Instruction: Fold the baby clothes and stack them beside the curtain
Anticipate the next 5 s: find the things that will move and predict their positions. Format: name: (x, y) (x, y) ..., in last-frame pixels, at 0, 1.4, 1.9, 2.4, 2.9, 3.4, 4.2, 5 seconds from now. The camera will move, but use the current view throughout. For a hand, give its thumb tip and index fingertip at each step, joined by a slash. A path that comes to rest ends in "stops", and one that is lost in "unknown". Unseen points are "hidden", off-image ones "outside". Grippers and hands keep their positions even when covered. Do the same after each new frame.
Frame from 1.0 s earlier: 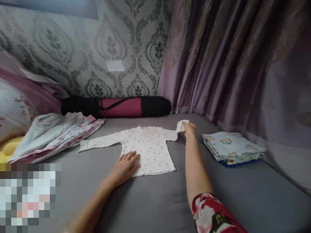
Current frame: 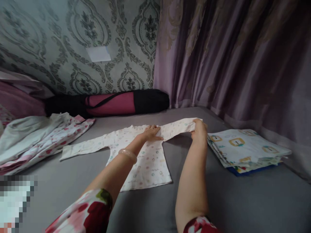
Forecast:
white patterned long-sleeve baby shirt: (142, 157) (137, 157) (140, 156) (139, 157) (139, 156) (134, 157) (136, 158) (142, 155)
left hand: (163, 140)/(161, 129) (124, 127)/(133, 132) (128, 132)/(128, 128) (126, 134)/(122, 127) (122, 138)/(125, 132) (119, 138)/(121, 130) (131, 138)/(130, 133) (131, 138)/(126, 132)

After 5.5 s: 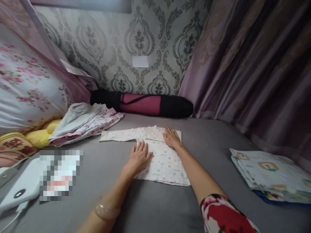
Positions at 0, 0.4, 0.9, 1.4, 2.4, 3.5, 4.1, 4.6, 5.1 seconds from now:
left hand: (152, 152)/(149, 144) (147, 147)/(148, 146) (144, 147)/(146, 147) (119, 136)/(120, 134) (106, 124)/(105, 125) unknown
right hand: (164, 133)/(166, 128) (153, 133)/(153, 127) (148, 132)/(149, 127) (143, 134)/(145, 128) (137, 134)/(141, 128) (172, 129)/(159, 133) (171, 133)/(172, 126) (177, 134)/(177, 126) (154, 138)/(153, 132)

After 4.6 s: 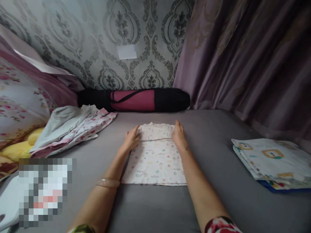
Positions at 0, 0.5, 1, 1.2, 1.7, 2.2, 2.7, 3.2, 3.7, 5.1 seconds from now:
right hand: (175, 129)/(174, 120) (151, 137)/(149, 130) (163, 134)/(166, 128) (168, 134)/(172, 128) (167, 133)/(173, 128) (164, 129)/(168, 124) (160, 129)/(164, 123) (154, 131)/(158, 125) (145, 132)/(149, 125) (187, 156)/(187, 152)

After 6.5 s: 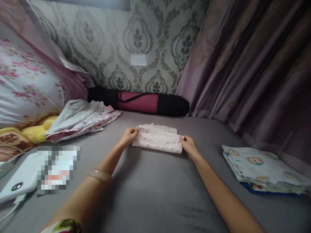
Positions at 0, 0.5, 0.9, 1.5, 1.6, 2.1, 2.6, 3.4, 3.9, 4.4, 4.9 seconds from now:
left hand: (139, 131)/(139, 135) (142, 125)/(142, 126) (142, 127)/(141, 127) (153, 129)/(153, 126) (155, 132)/(155, 127) (154, 133)/(152, 127) (148, 130)/(145, 126) (155, 131)/(155, 126) (153, 127)/(153, 124) (153, 129)/(152, 124) (152, 130)/(149, 125)
right hand: (180, 137)/(178, 138) (177, 128)/(177, 129) (176, 128)/(177, 130) (166, 128)/(167, 126) (159, 131)/(159, 126) (157, 133)/(157, 128) (168, 133)/(172, 128) (159, 132)/(159, 126) (154, 133)/(154, 126) (156, 132)/(156, 125) (159, 131)/(160, 126)

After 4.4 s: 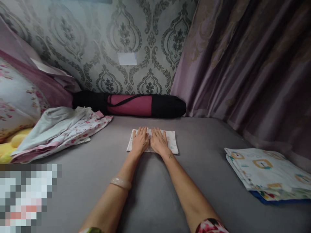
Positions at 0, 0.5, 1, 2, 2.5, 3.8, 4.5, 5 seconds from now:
white patterned long-sleeve baby shirt: (152, 141) (152, 141) (152, 141) (152, 141) (153, 141) (153, 141) (153, 140) (156, 134)
left hand: (147, 135)/(147, 129) (146, 136)/(143, 130) (143, 135)/(137, 131) (146, 138)/(142, 133) (150, 139)/(148, 133) (140, 134)/(141, 130) (135, 132)/(137, 131) (133, 130)/(135, 130)
right hand: (151, 138)/(151, 131) (154, 137)/(155, 130) (160, 137)/(163, 131) (160, 138)/(161, 132) (154, 140)/(154, 134) (168, 134)/(167, 131) (174, 134)/(170, 132) (179, 133)/(175, 130)

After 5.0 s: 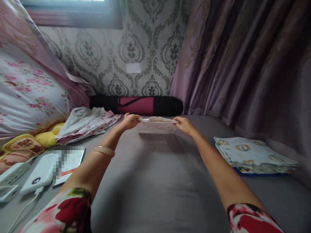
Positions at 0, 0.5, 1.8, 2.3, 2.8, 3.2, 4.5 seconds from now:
white patterned long-sleeve baby shirt: (157, 125) (156, 144) (155, 146) stops
left hand: (139, 121)/(140, 122) (135, 148)/(140, 147) (154, 143)/(152, 137) (151, 142)/(149, 137) (145, 141)/(143, 136) (143, 142)/(142, 137) (153, 142)/(152, 140)
right hand: (175, 124)/(171, 122) (178, 151)/(173, 150) (157, 144)/(156, 137) (160, 143)/(160, 137) (166, 141)/(168, 135) (169, 142)/(170, 136) (157, 143)/(157, 137)

